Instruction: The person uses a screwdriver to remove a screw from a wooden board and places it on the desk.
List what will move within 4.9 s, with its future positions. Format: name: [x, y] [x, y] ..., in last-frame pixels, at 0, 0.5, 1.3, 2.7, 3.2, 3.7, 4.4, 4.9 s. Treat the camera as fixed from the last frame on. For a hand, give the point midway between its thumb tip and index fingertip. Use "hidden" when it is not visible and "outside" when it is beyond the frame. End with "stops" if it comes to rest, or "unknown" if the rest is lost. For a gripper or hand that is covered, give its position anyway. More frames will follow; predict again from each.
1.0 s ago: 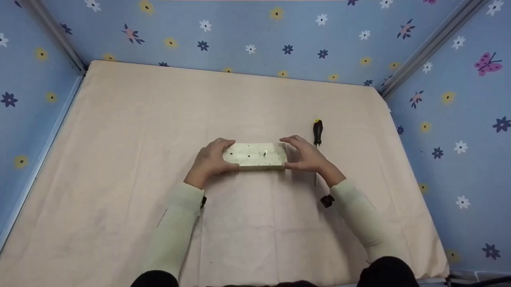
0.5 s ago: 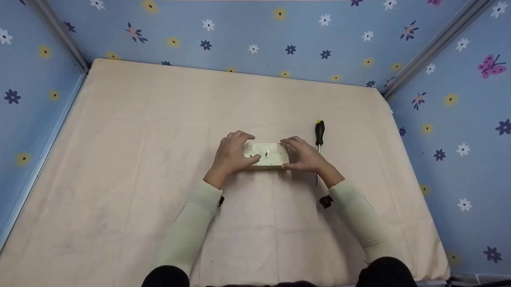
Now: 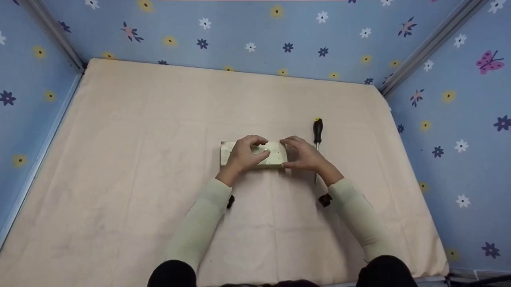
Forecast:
small metal screw: [265, 151] [266, 150] [266, 150] [266, 145] [248, 139] [217, 133] hidden hidden
left hand: [262, 143] [261, 146] [262, 148] [261, 141] [244, 136] [211, 130] [195, 139] [194, 142]

